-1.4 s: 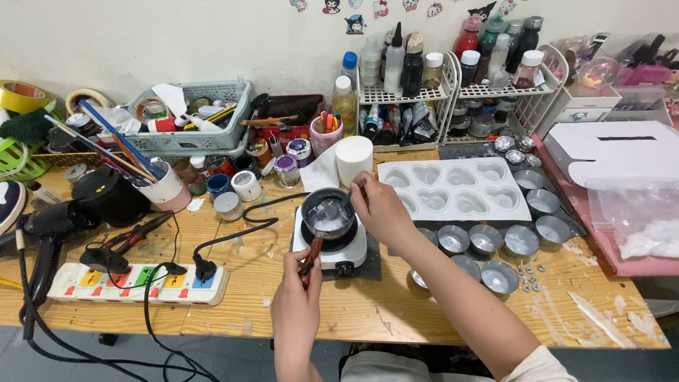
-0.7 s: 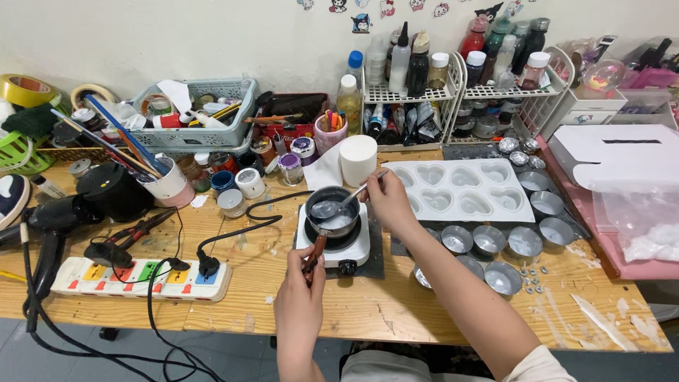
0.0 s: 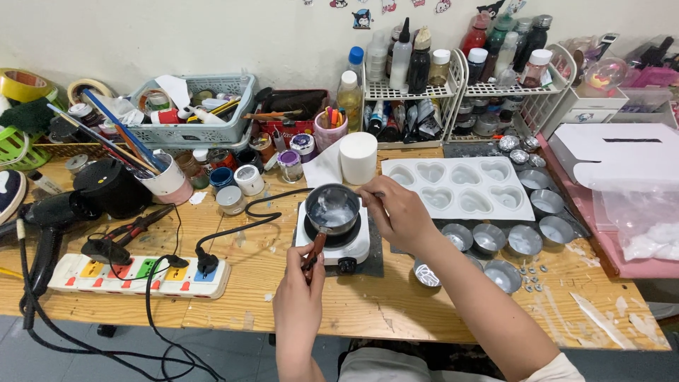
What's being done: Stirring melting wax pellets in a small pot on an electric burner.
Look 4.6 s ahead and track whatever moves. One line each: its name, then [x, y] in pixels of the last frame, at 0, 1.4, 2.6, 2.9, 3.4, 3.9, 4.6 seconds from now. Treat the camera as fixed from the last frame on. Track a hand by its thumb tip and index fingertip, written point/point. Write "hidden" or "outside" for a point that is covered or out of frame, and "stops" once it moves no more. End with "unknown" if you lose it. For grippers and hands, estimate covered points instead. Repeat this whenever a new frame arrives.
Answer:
metal spoon: [349, 195] [358, 208] [351, 201] [346, 210] [354, 201] [350, 205] [349, 203]
right hand: [366, 199]/[366, 191] [366, 207]/[367, 205] [360, 207]/[359, 201] [358, 212]/[356, 207] [363, 206]/[363, 202] [359, 211]/[359, 205] [355, 212]/[356, 207]

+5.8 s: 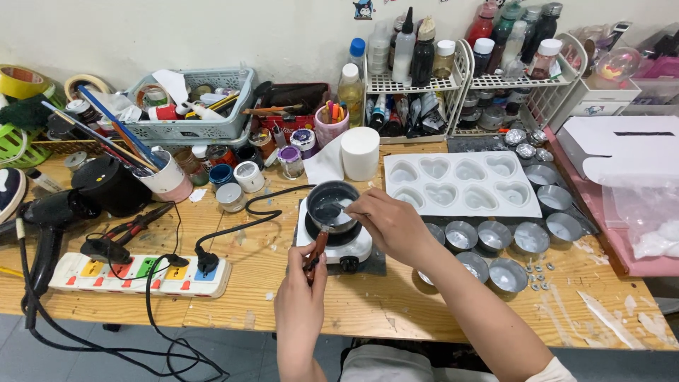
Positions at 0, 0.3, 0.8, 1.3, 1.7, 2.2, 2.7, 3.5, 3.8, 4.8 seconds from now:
metal spoon: [342, 210] [357, 206] [353, 212] [341, 212] [348, 199] [360, 205] [351, 210] [355, 207] [353, 205] [360, 198]
right hand: [353, 216]/[353, 210] [365, 212]/[365, 205] [362, 215]/[363, 211] [355, 215]/[355, 211] [357, 208]/[356, 200] [371, 209]/[371, 204] [362, 217]/[361, 211] [372, 215]/[368, 208] [368, 216]/[363, 208] [372, 200]/[373, 193]

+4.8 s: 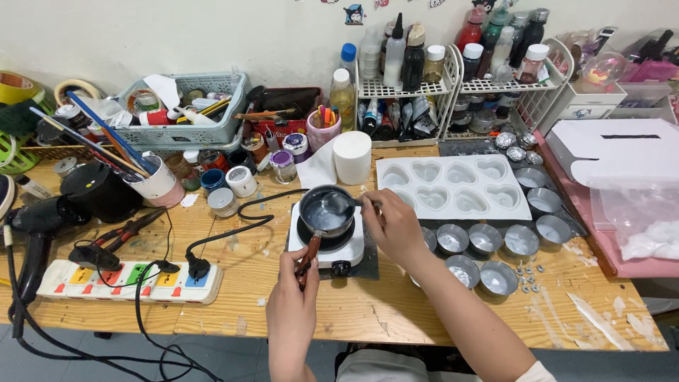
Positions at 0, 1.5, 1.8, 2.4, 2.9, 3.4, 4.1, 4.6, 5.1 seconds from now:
left hand: [313, 265]/[304, 256] [289, 248]/[291, 255] [286, 247]/[288, 255] [287, 247]/[290, 256] [304, 255]/[297, 261] [300, 255]/[296, 262] [295, 251]/[293, 259] [296, 252]/[293, 256] [304, 257]/[297, 258]
right hand: [365, 205]/[365, 197] [365, 193]/[362, 198] [378, 181]/[371, 189] [361, 195]/[361, 197] [374, 187]/[367, 194] [364, 198]/[363, 193] [382, 179]/[375, 184] [365, 198]/[364, 197] [372, 188]/[364, 196]

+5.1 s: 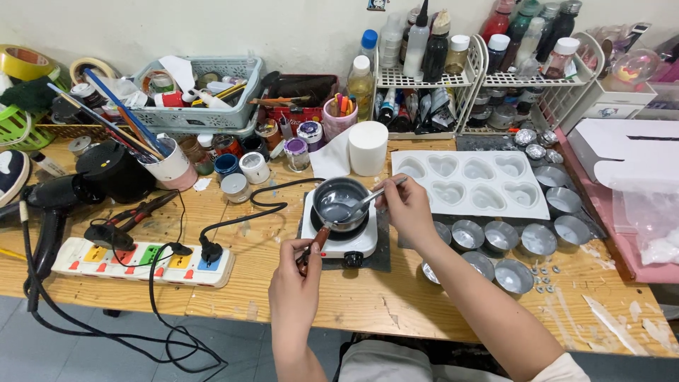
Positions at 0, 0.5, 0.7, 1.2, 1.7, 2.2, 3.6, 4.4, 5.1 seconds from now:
metal spoon: [370, 198] [373, 182] [368, 193] [370, 201] [375, 181] [373, 200] [367, 194] [365, 199] [378, 180]
left hand: [316, 248]/[308, 249] [327, 254]/[315, 251] [328, 255]/[315, 252] [325, 264]/[317, 263] [325, 264]/[317, 261] [326, 260]/[318, 253] stops
right hand: [386, 182]/[378, 190] [387, 183]/[386, 180] [380, 193]/[381, 190] [383, 187]/[377, 194] [392, 175]/[389, 178] [382, 186]/[380, 190] [384, 178]/[377, 185] [376, 194]/[375, 192] [401, 167]/[396, 170]

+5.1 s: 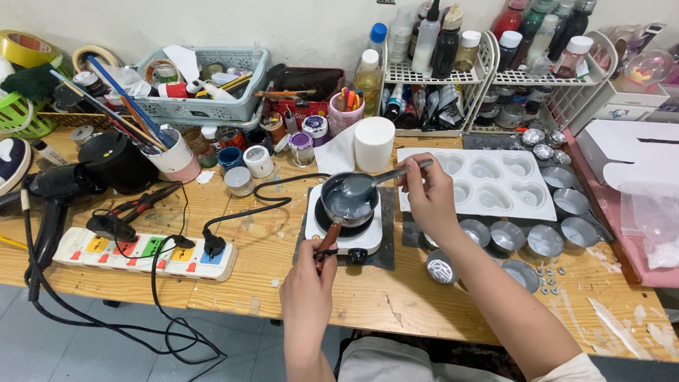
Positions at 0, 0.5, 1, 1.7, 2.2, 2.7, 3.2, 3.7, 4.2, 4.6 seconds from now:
metal spoon: [384, 177] [374, 198] [384, 181] [373, 196] [388, 178] [379, 195] [367, 186] [366, 191] [357, 186] [347, 186]
right hand: [408, 164]/[403, 167] [385, 186]/[384, 189] [412, 164]/[404, 171] [383, 186]/[381, 190] [417, 165]/[407, 169] [388, 200]/[388, 192] [373, 197]/[375, 190] [376, 190]/[379, 184] [359, 170]/[366, 167] [344, 171]/[349, 168]

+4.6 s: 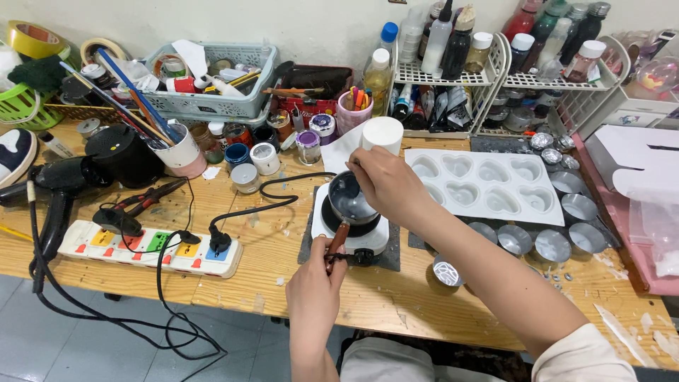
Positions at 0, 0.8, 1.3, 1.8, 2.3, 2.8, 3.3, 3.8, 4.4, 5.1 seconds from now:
metal spoon: [354, 185] [363, 180] [371, 178] [384, 193] [371, 174] [373, 176] [388, 183] [384, 178] [386, 198] [396, 170]
right hand: [351, 170]/[357, 167] [379, 184]/[374, 178] [391, 183]/[386, 175] [396, 194]/[398, 186] [391, 176]/[382, 168] [398, 180]/[389, 173] [416, 184]/[411, 179] [407, 180]/[404, 172] [416, 210]/[401, 200] [419, 174]/[421, 169]

